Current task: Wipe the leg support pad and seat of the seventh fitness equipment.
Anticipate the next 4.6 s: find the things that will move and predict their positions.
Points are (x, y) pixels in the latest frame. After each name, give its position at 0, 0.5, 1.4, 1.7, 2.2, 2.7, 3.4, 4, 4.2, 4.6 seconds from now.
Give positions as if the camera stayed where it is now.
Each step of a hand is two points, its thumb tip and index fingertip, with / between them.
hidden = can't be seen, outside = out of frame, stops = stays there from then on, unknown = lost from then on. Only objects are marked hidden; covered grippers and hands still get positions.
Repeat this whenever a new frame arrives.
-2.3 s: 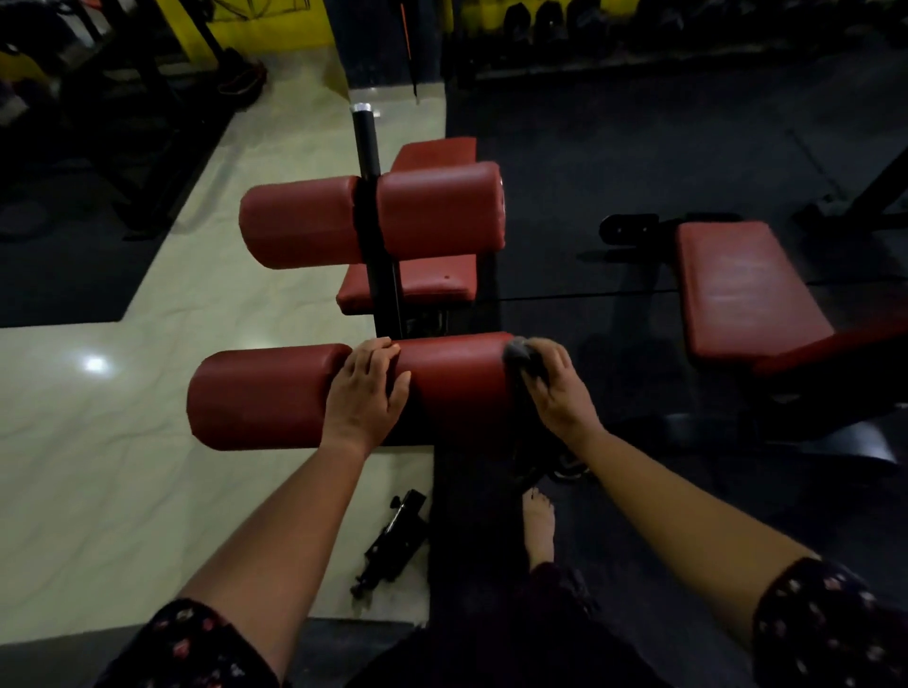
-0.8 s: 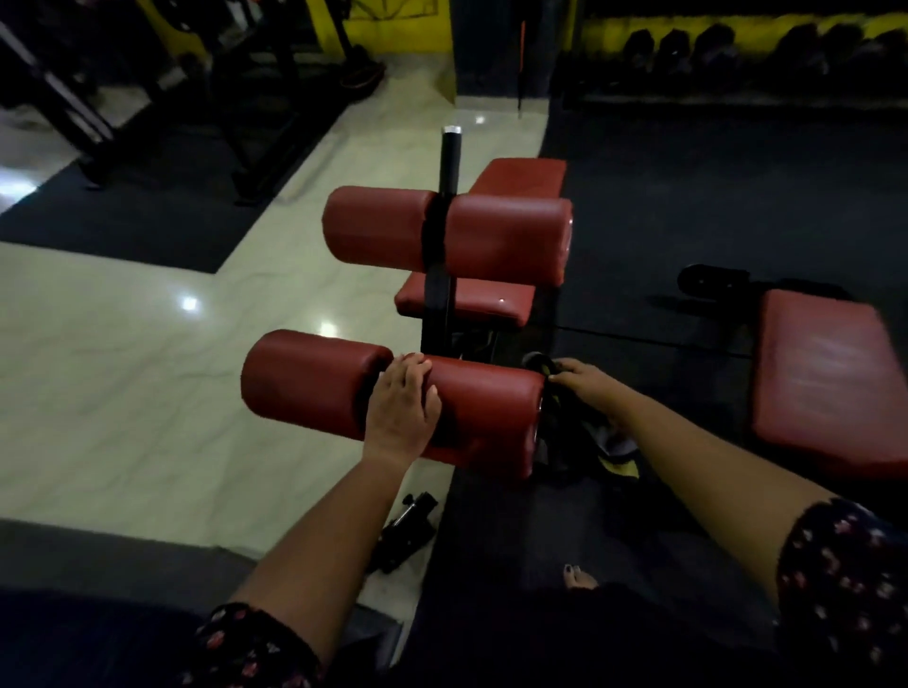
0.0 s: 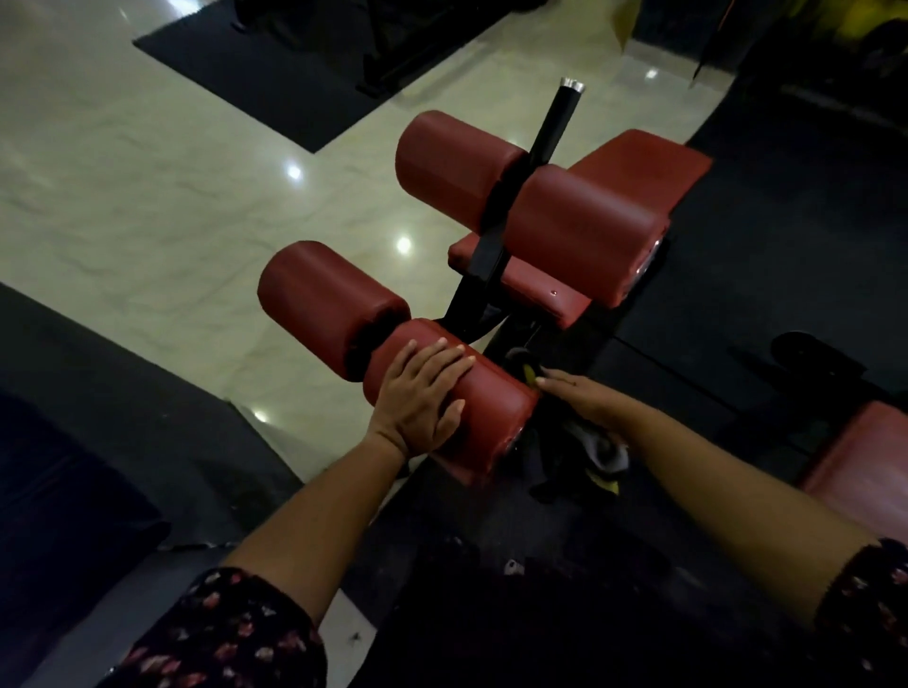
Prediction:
dark grey and yellow cleaning cloth: (575, 433) (505, 358) (475, 337) (456, 307) (458, 292) (473, 308) (476, 316) (535, 351) (504, 346) (482, 331)
left hand: (462, 392)/(465, 355) (452, 349)/(420, 324) (440, 354)/(387, 339) (429, 358)/(399, 345) (434, 366)/(432, 356) (433, 377)/(431, 357) (435, 358)/(375, 342) (418, 341)/(372, 329) (409, 342)/(361, 334) (397, 331)/(340, 312)
right hand: (534, 382)/(530, 368) (475, 340)/(466, 313) (434, 319)/(426, 312) (412, 311)/(407, 302) (412, 299)/(387, 282) (434, 306)/(417, 295) (430, 314)/(423, 311) (510, 340)/(482, 321) (474, 336)/(455, 316) (461, 316)/(441, 293)

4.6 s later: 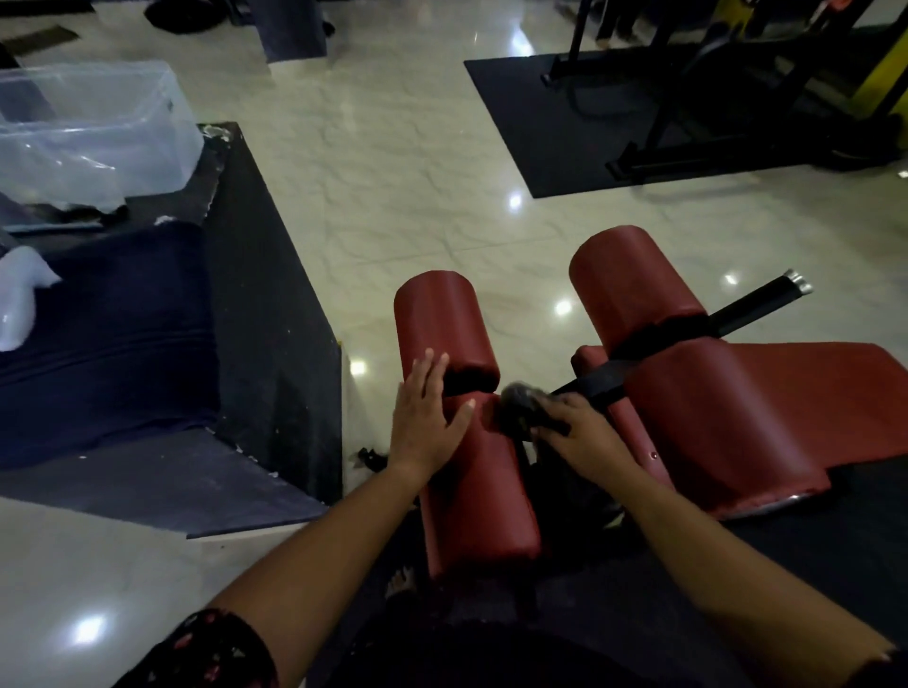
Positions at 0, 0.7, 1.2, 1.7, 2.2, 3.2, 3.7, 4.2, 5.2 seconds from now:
dark grey and yellow cleaning cloth: (542, 447) (515, 389) (514, 395) (490, 330) (479, 332) (467, 293) (475, 341) (469, 357) (451, 348)
left hand: (467, 396)/(435, 348) (448, 386)/(430, 314) (463, 375)/(430, 297) (459, 375)/(432, 297) (463, 365)/(434, 298) (420, 315)/(411, 298) (418, 322)/(410, 302) (428, 300)/(447, 280) (456, 285)/(470, 299)
right hand: (531, 420)/(530, 387) (496, 353)/(499, 327) (496, 357)/(499, 338) (473, 290)/(471, 275) (484, 329)/(466, 305) (458, 271)/(438, 255) (477, 353)/(450, 326) (466, 361)/(451, 334) (395, 342)/(409, 357)

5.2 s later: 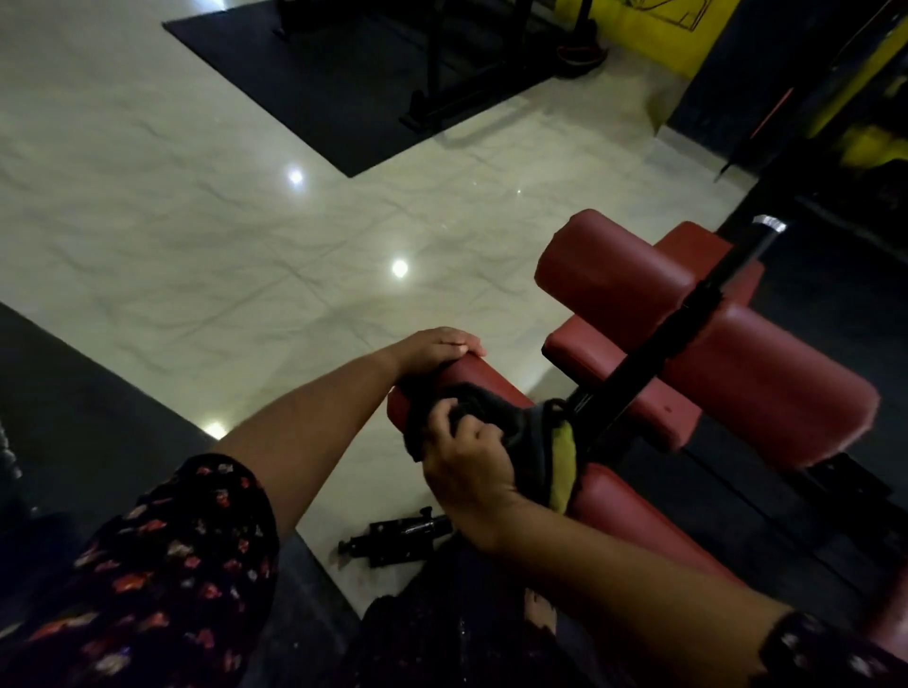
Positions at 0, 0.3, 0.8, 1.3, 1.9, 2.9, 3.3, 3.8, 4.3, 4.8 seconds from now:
dark grey and yellow cleaning cloth: (514, 437) (445, 434) (509, 441) (593, 449) (622, 453) (469, 330) (418, 351) (502, 361) (603, 445) (660, 492)
left hand: (464, 355)/(483, 362) (464, 351)/(478, 350) (498, 416)/(504, 388) (515, 428)/(510, 390) (500, 416)/(457, 374) (531, 417)/(519, 395) (527, 417)/(520, 393) (523, 418)/(484, 370) (537, 420)/(515, 389) (544, 414)/(542, 374)
right hand: (450, 469)/(458, 469) (529, 512)/(505, 526) unknown

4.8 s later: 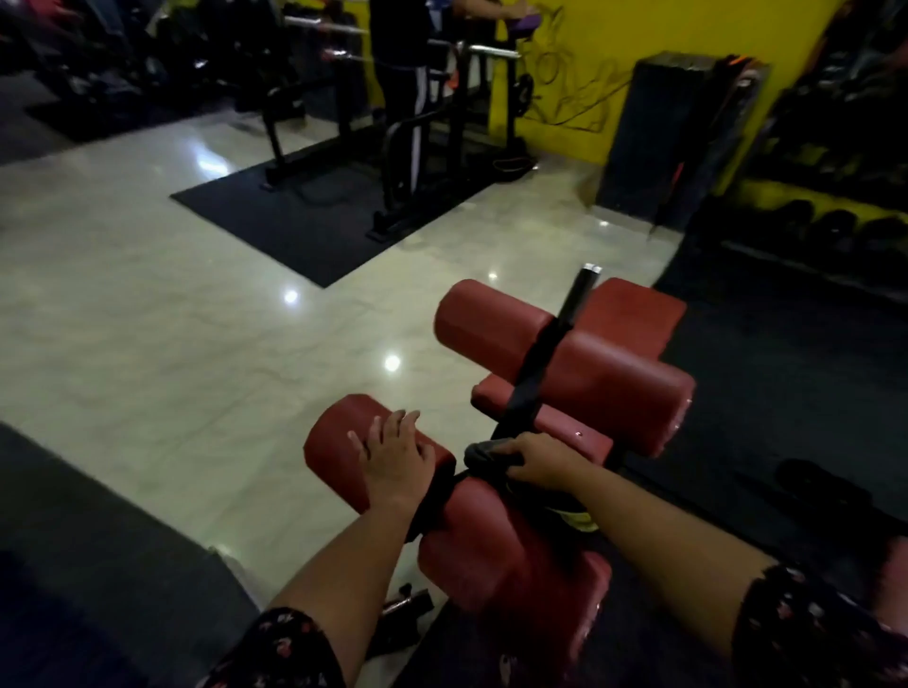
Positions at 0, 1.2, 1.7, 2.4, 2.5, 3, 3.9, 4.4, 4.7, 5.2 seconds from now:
dark grey and yellow cleaning cloth: (532, 494) (712, 422) (678, 387) (682, 379) (678, 394) (679, 429) (690, 383) (632, 415) (649, 376) (642, 365)
left hand: (424, 441)/(422, 410) (581, 386)/(585, 344) (595, 373)/(586, 339) (587, 380)/(587, 342) (582, 382)/(589, 342) (571, 347)/(584, 317) (543, 336)/(544, 320) (526, 333)/(536, 316) stops
right hand: (515, 471)/(490, 449) (684, 449)/(660, 429) (658, 393)/(650, 365) (659, 380)/(667, 357) (656, 407)/(666, 371) (644, 460)/(646, 412) (634, 344)/(642, 342) (594, 431)/(582, 395) (597, 339)/(606, 332) (579, 345)/(581, 332)

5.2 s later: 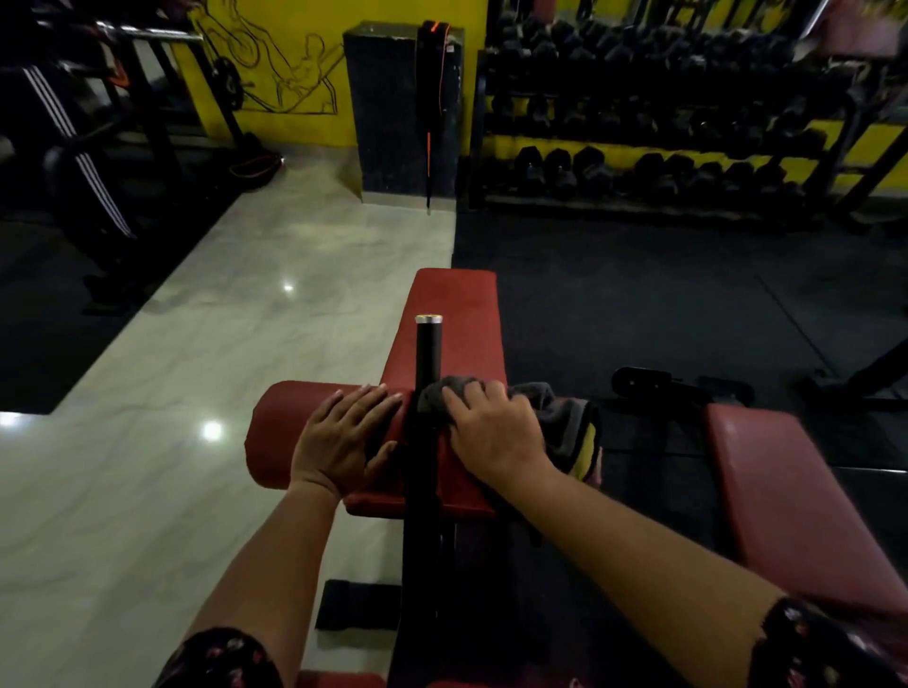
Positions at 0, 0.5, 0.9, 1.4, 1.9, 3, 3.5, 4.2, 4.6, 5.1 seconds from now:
dark grey and yellow cleaning cloth: (542, 418) (517, 519) (514, 433) (507, 458) (603, 528) (557, 393) (521, 403) (547, 397) (614, 483) (502, 518)
left hand: (390, 434)/(390, 394) (391, 434)/(388, 394) (391, 431)/(383, 388) (392, 434)/(385, 396) (407, 403)/(395, 371) (405, 417)/(413, 404) (405, 419)/(412, 405) (404, 420)/(411, 409) (404, 419)/(410, 407) (406, 428)/(409, 404)
right hand: (465, 424)/(457, 401) (461, 541)/(445, 511) (423, 420)/(428, 403) (436, 478)/(434, 466) (538, 544)/(524, 529) (525, 384)/(508, 380) (470, 390)/(445, 376) (537, 378)/(497, 391) (600, 443)/(602, 420) (555, 491)/(568, 509)

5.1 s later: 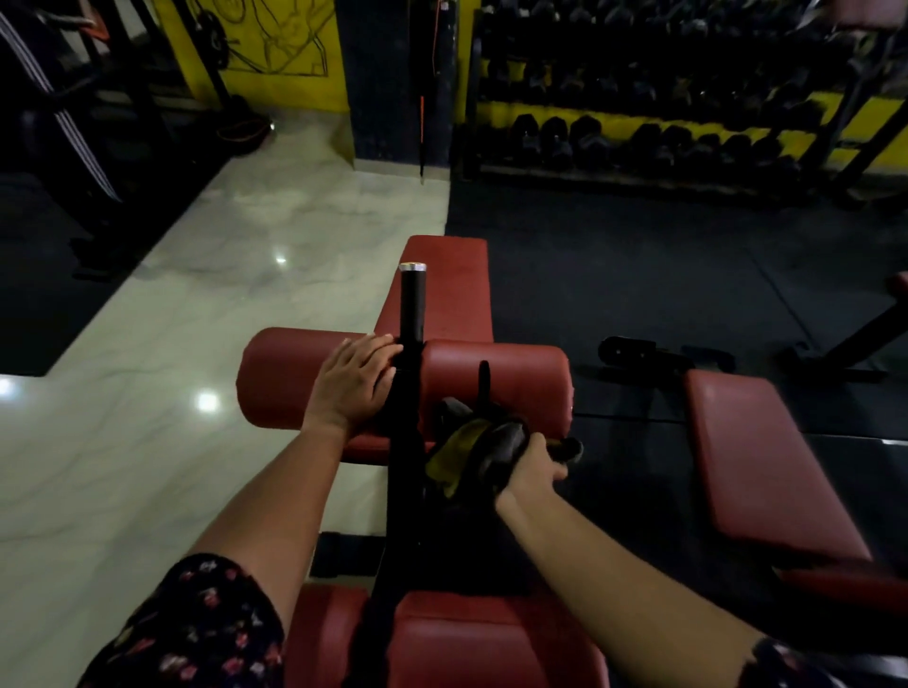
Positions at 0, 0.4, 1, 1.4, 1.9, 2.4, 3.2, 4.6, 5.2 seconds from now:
dark grey and yellow cleaning cloth: (480, 457) (380, 436) (430, 360) (424, 350) (410, 408) (364, 366) (356, 376) (344, 361) (361, 351)
left hand: (389, 369)/(392, 350) (324, 389)/(318, 350) (290, 343)/(294, 333) (284, 343)/(291, 334) (287, 343)/(296, 333) (269, 376)/(260, 347) (256, 565)/(240, 517) (246, 592)/(150, 621) (248, 596)/(181, 602)
right hand: (529, 430)/(542, 450) (380, 463)/(384, 410) (360, 385)/(352, 349) (334, 349)/(350, 320) (353, 427)/(334, 414) (334, 328)/(340, 314) (299, 359)/(286, 322) (280, 385)/(259, 357) (326, 424)/(287, 388)

